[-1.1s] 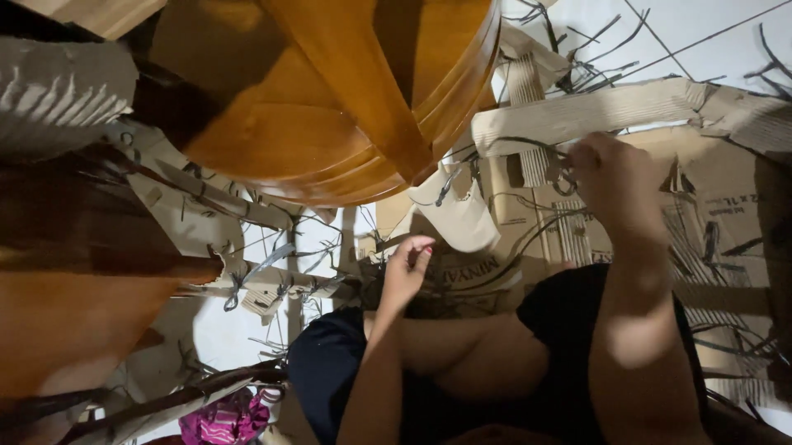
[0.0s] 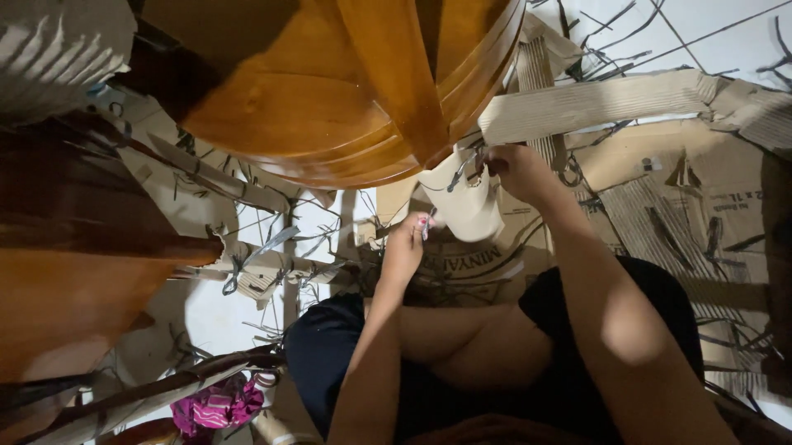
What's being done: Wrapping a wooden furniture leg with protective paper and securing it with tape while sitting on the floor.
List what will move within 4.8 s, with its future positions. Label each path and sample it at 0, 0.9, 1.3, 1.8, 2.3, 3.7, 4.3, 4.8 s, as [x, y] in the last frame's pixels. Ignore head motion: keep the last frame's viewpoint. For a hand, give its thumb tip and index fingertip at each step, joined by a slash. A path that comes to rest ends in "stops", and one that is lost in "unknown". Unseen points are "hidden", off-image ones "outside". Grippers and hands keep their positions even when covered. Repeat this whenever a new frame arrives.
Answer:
black plastic tie string: [436, 218] [442, 222] [440, 222] [445, 228] [465, 209] [453, 223] stops
left hand: [426, 220]/[433, 224] [437, 221]/[444, 231] [441, 221]/[448, 224] [443, 244]/[446, 244] [466, 233]/[471, 236] [454, 223]/[457, 215] [436, 210]/[441, 208] [433, 211]/[434, 206]
right hand: [493, 159]/[487, 165] [488, 165]/[489, 172] [489, 168]/[482, 164] [509, 179]/[498, 178] [502, 205]/[493, 206] [461, 223]/[464, 215] [461, 220]/[451, 218] [466, 224]/[460, 219]

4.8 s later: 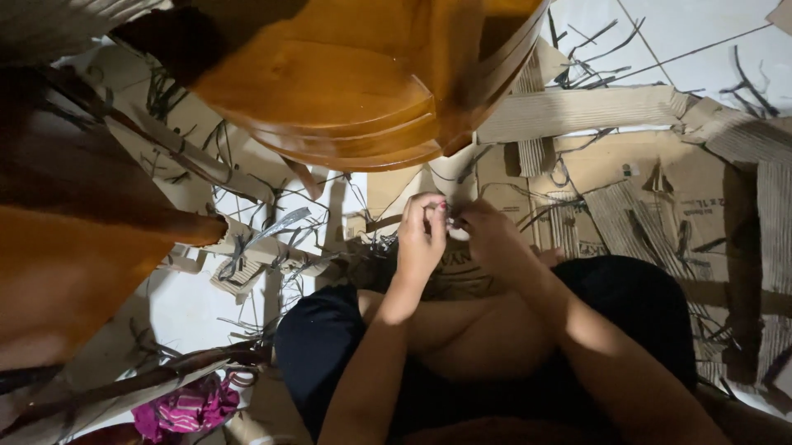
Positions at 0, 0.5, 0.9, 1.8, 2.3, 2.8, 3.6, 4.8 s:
black plastic tie string: [450, 220] [459, 214] [461, 218] [450, 212] [446, 205] [447, 211] [443, 219] [434, 207]
left hand: [440, 206]/[441, 201] [461, 219]/[465, 220] [453, 222]/[460, 225] [437, 206]/[449, 226] [414, 205]/[426, 207] [417, 213]/[437, 224] [454, 215]/[461, 216] [435, 199]/[440, 200]
right hand: [467, 222]/[459, 217] [473, 224]/[472, 222] [472, 223]/[472, 215] [462, 223]/[449, 212] [467, 201]/[468, 200] [466, 205]/[469, 212] [461, 235]/[442, 219] [462, 217]/[452, 217]

